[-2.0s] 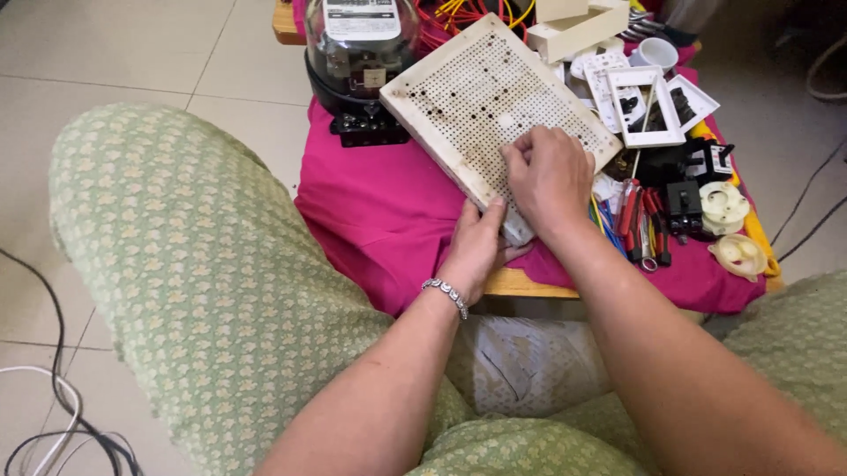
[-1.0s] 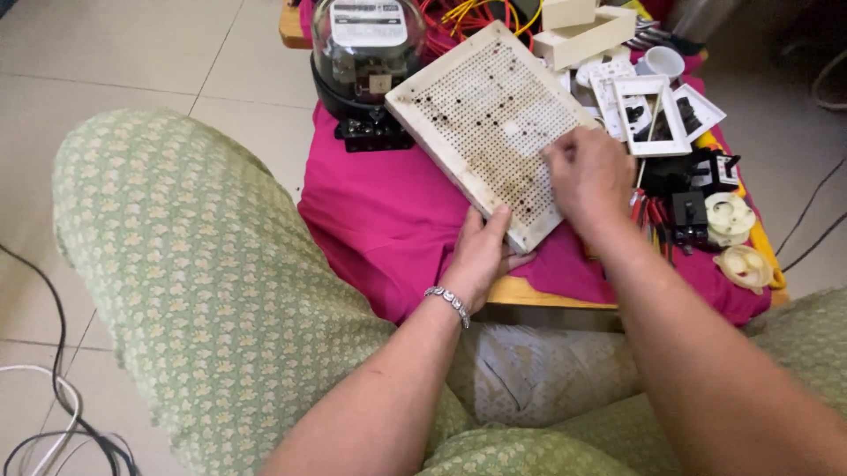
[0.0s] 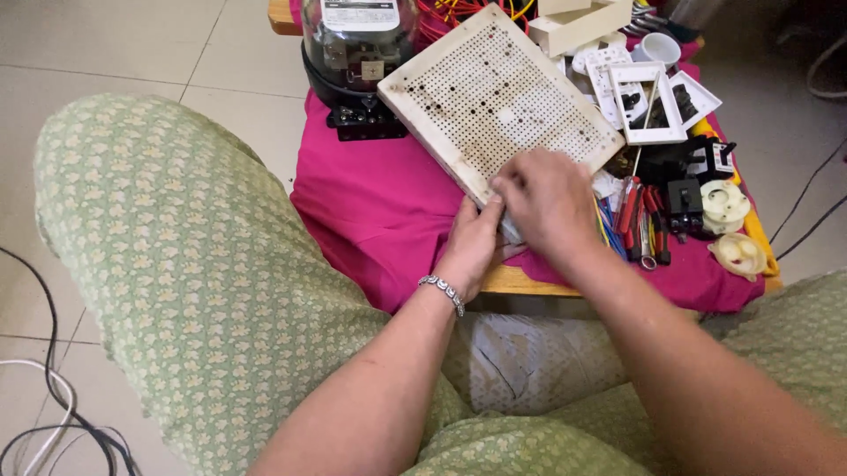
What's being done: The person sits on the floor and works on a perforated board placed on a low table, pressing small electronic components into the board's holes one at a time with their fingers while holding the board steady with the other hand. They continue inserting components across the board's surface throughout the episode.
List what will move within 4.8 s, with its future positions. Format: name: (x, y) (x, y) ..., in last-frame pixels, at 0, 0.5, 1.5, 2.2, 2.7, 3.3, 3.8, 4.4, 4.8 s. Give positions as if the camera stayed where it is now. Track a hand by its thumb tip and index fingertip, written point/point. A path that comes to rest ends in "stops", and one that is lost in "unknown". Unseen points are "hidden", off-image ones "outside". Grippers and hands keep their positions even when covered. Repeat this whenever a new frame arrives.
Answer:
left hand: (489, 197)/(483, 193) (495, 194)/(487, 187) (523, 217)/(501, 200) (514, 216)/(494, 196) (512, 211)/(492, 195) (517, 214)/(496, 199) stops
right hand: (499, 183)/(503, 182) (515, 167)/(518, 168) (473, 152)/(478, 146) (481, 174)/(487, 172) (480, 175)/(485, 172) (493, 174)/(499, 171) (497, 182)/(501, 180) (525, 125)/(538, 123) (514, 134)/(517, 137)

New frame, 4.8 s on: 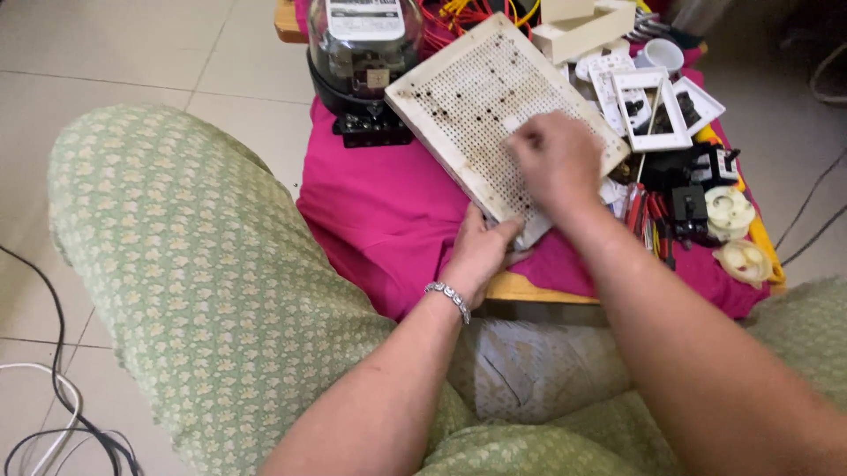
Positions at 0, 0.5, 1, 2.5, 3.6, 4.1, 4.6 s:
right hand: (515, 140)/(518, 143) (523, 141)/(531, 139) (531, 145)/(537, 144) (567, 131)/(574, 130) (560, 135)/(564, 134) (541, 145)/(546, 143) (547, 144)/(551, 142)

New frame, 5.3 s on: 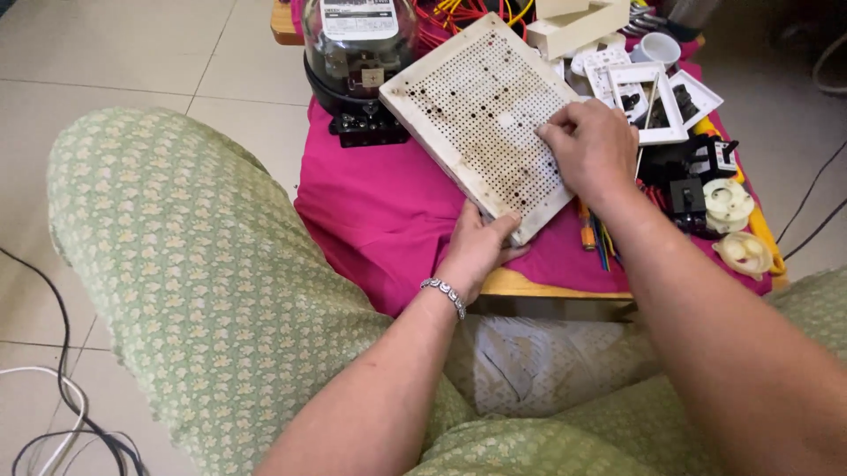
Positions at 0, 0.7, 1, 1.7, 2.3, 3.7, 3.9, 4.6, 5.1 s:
left hand: (513, 217)/(494, 200) (510, 214)/(490, 200) (510, 215)/(491, 198) (513, 217)/(495, 198) (515, 217)/(495, 203) (493, 191)/(488, 194) stops
right hand: (544, 131)/(553, 129) (509, 190)/(513, 189) (505, 196)/(510, 194) (511, 187)/(517, 186) (516, 178)/(524, 175) (520, 221)/(527, 217) (549, 195)/(559, 196) (511, 199)/(520, 198) (504, 196)/(513, 194)

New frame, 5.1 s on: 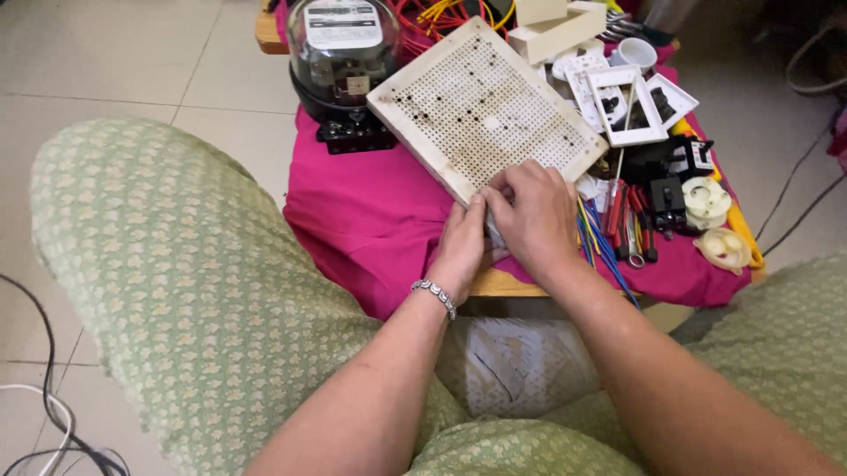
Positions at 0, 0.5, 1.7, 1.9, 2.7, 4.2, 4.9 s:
left hand: (478, 191)/(475, 194) (459, 182)/(474, 189) (456, 180)/(468, 186) (461, 176)/(471, 184) (474, 194)/(469, 194) stops
right hand: (487, 194)/(495, 191) (473, 198)/(480, 194) (519, 234)/(525, 234) (533, 217)/(540, 217) (505, 232)/(513, 232) (527, 216)/(523, 205) (517, 227)/(517, 222)

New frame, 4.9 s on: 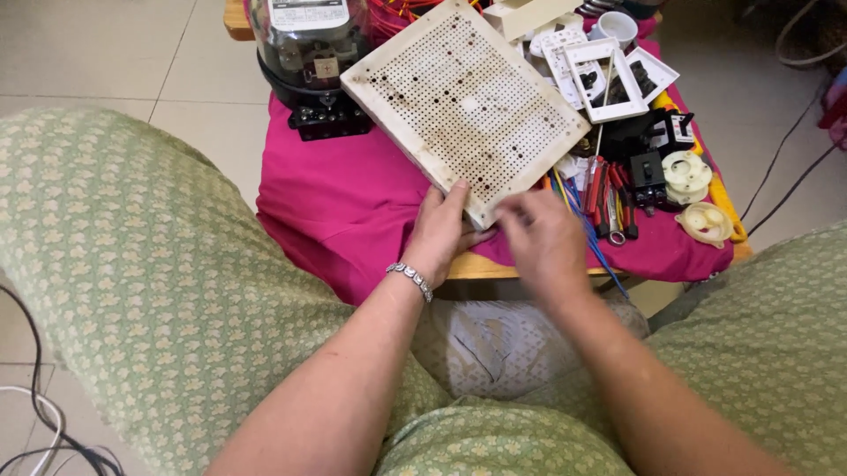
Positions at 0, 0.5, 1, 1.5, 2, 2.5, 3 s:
left hand: (458, 181)/(457, 184) (456, 181)/(451, 182) (459, 184)/(453, 186) (456, 182)/(451, 185) (456, 181)/(452, 183) (417, 147)/(448, 179) (416, 155)/(454, 183)
right hand: (503, 217)/(503, 212) (486, 224)/(486, 219) (482, 220)/(482, 215) (505, 208)/(508, 203) (484, 223)/(487, 220) (475, 225)/(475, 218) (480, 214)/(482, 208)

